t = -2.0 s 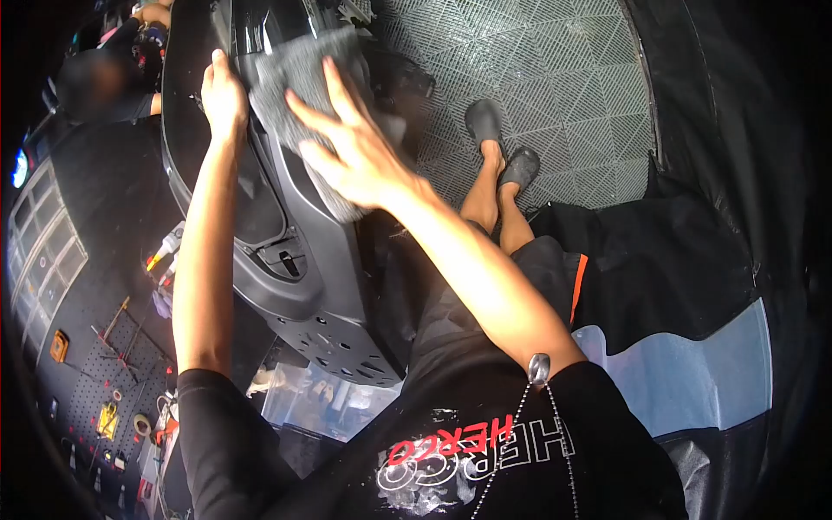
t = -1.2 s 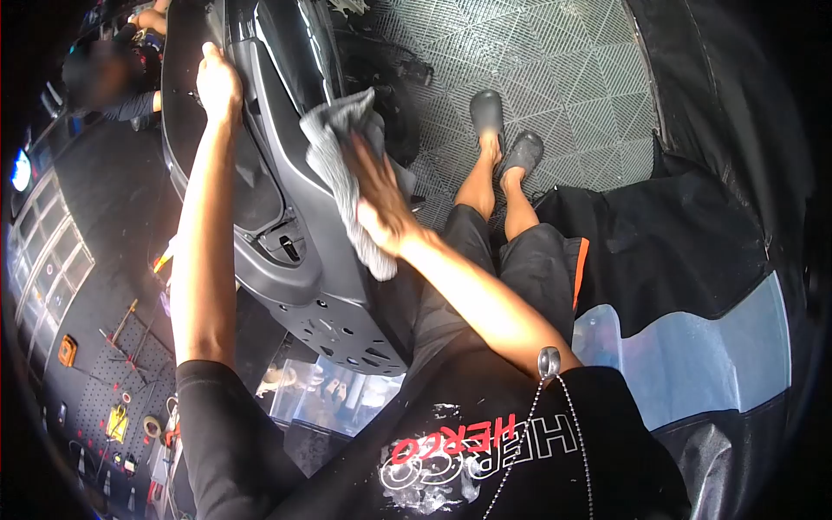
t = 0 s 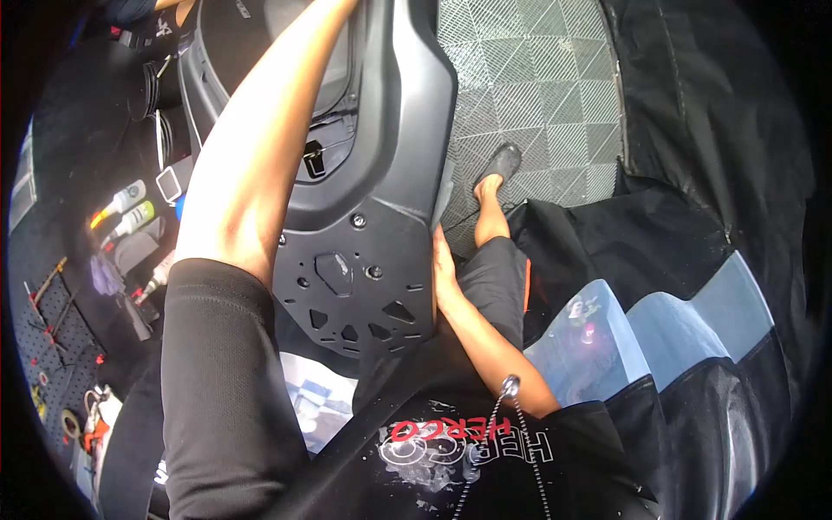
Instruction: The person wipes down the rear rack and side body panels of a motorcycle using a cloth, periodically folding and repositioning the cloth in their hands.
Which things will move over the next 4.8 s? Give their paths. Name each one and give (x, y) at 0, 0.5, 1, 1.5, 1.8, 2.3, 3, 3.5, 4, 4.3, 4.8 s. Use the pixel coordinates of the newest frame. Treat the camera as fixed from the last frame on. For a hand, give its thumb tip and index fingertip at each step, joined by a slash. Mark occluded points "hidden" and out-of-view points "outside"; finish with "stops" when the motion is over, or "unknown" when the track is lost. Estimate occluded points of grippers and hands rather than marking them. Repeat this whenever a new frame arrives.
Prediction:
gray microfiber cloth: (445, 191) (395, 300) (341, 275) (228, 241) (179, 164) (203, 180) (203, 201) (140, 254) (186, 263) (213, 236) (211, 231)
left hand: outside (190, 246)/(201, 227) (283, 309)/(290, 305) (291, 305)/(297, 305) (244, 249)/(251, 250) (156, 202)/(160, 195) (224, 258)/(196, 205) (110, 261)/(120, 222) (156, 226)/(178, 211) (180, 209)/(199, 195) (180, 205)/(194, 190)
right hand: (420, 241)/(427, 215) (423, 369)/(407, 287) (341, 299)/(312, 258) (223, 249)/(199, 209) (175, 159)/(168, 120) (192, 182)/(220, 169) (247, 233)/(258, 208) (168, 292)/(168, 221) (192, 268)/(173, 224) (234, 232)/(227, 201) (216, 225)/(223, 203)

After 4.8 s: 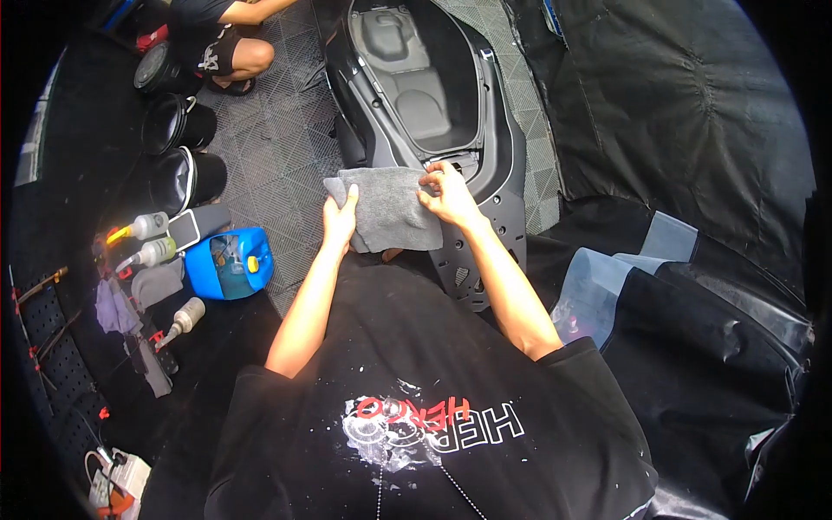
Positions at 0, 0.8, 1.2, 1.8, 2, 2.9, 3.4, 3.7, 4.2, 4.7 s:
gray microfiber cloth: (390, 208) (391, 209) (392, 212) (430, 211) (403, 192) (354, 106) (343, 63) (343, 57) (343, 50) (335, 28)
left hand: (355, 187)/(351, 184) (354, 189)/(352, 189) (365, 195)/(355, 187) (398, 194)/(372, 179) (412, 203)/(363, 175) (372, 116)/(354, 91) (361, 97)/(362, 80) (344, 87)/(352, 71) (340, 78)/(348, 68) (338, 25)/(339, 21)
right hand: (420, 195)/(423, 182) (476, 180)/(480, 177) (586, 248)/(590, 244) (494, 226)/(506, 193) (490, 210)/(504, 182) (478, 212)/(495, 192) (478, 211)/(495, 194) (480, 212)/(497, 197) (481, 214)/(497, 199) (481, 216)/(499, 204)

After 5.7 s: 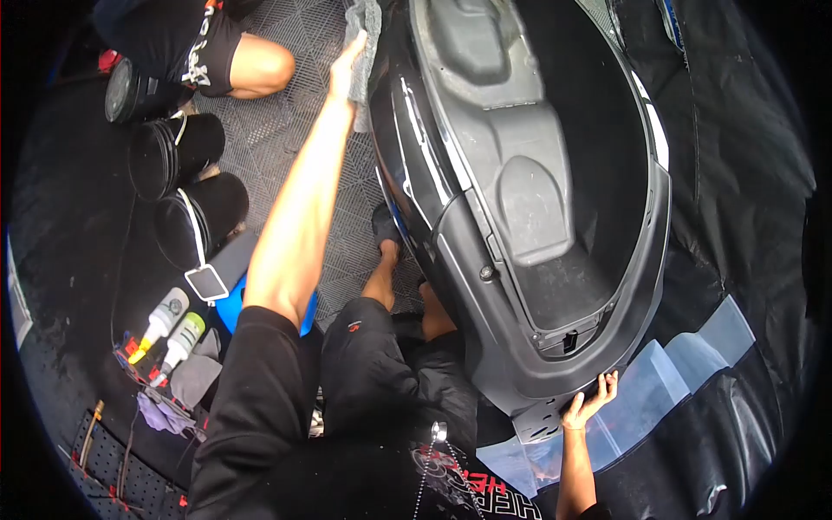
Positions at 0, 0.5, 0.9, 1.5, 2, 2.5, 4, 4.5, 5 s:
gray microfiber cloth: (364, 52) (387, 193) (380, 123) (427, 243) (456, 299) (487, 359) (432, 329) (427, 307) (416, 293)
left hand: (362, 37)/(373, 29) (367, 178)/(397, 160) (367, 135)/(393, 120) (408, 256)/(426, 221) (443, 316)/(449, 283) (507, 375)/(479, 357) (461, 339)/(441, 320) (446, 299)/(415, 273) (439, 286)/(407, 256)

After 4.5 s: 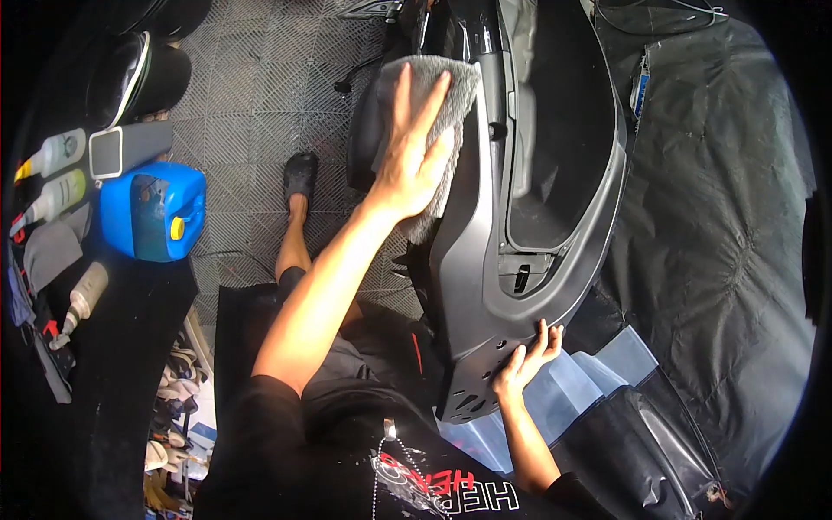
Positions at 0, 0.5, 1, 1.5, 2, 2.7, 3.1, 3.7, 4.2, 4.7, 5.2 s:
gray microfiber cloth: (426, 136) (427, 110) (402, 30) (451, 68) (431, 90) outside outside outside outside outside outside
left hand: (450, 136)/(446, 79) (452, 115)/(448, 60) outside (490, 133)/(495, 72) (459, 129)/(463, 76) (483, 49)/(488, 37) outside outside outside outside outside
right hand: (521, 344)/(545, 321) (522, 344)/(544, 321) (520, 343)/(543, 322) (523, 342)/(543, 320) (521, 344)/(543, 322) (551, 349)/(561, 349) (549, 349)/(552, 354) (515, 379)/(512, 392) stops

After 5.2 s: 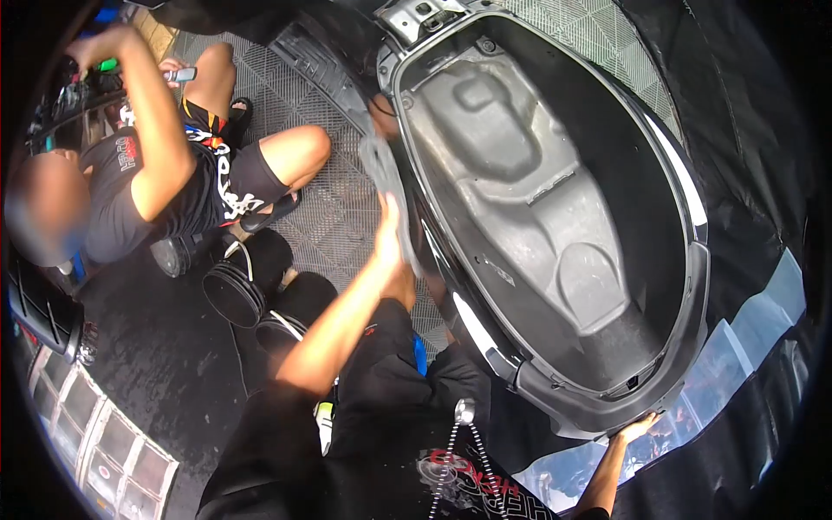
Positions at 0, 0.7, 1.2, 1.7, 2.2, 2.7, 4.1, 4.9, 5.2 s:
gray microfiber cloth: (393, 195) (449, 325) (462, 314) (508, 335) (545, 392) (590, 398) (452, 504) outside outside
left hand: (379, 187)/(400, 176) (437, 319)/(459, 296) (451, 318)/(472, 297) (494, 347)/(508, 318) (561, 404)/(549, 387) (604, 415)/(586, 403) (414, 507)/(427, 510) outside outside
right hand: (654, 413)/(661, 411) (655, 412)/(660, 407) (656, 407)/(671, 401) (655, 406)/(670, 395) (656, 403)/(656, 390) (652, 407)/(651, 393) (637, 411)/(660, 403) outside outside/(477, 516)

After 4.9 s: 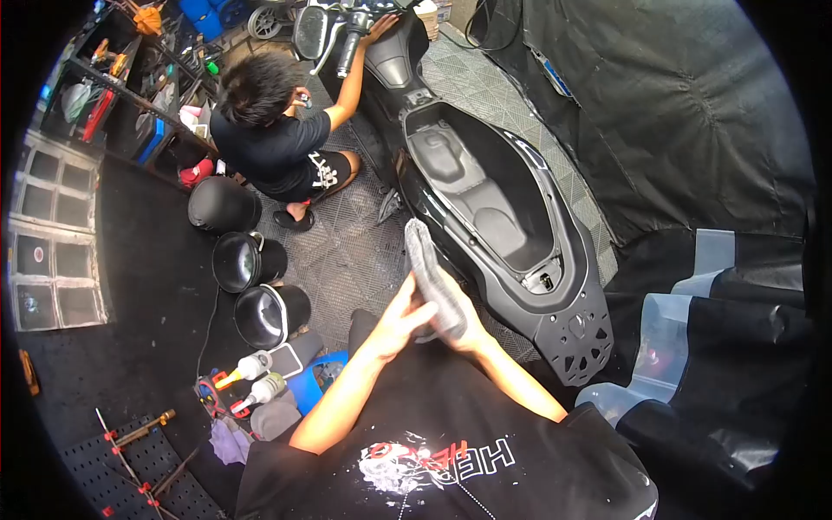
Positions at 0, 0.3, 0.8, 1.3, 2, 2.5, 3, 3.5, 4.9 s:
gray microfiber cloth: (433, 279) (422, 236) (310, 226) (331, 233) (446, 360) (507, 333) hidden hidden (400, 304)
left hand: (433, 303)/(426, 266) (360, 252)/(365, 234) (287, 204)/(309, 189) (308, 198)/(323, 189) (479, 261)/(478, 258) (534, 246)/(531, 234) (531, 251)/(520, 238) (534, 264)/(518, 259) (421, 243)/(418, 243)
right hand: (434, 313)/(435, 270) (427, 263)/(421, 244) (337, 242)/(351, 222) (338, 260)/(355, 239) (440, 370)/(442, 353) (507, 318)/(518, 331) (557, 352)/(561, 341) (568, 354)/(571, 341) (409, 324)/(409, 306)

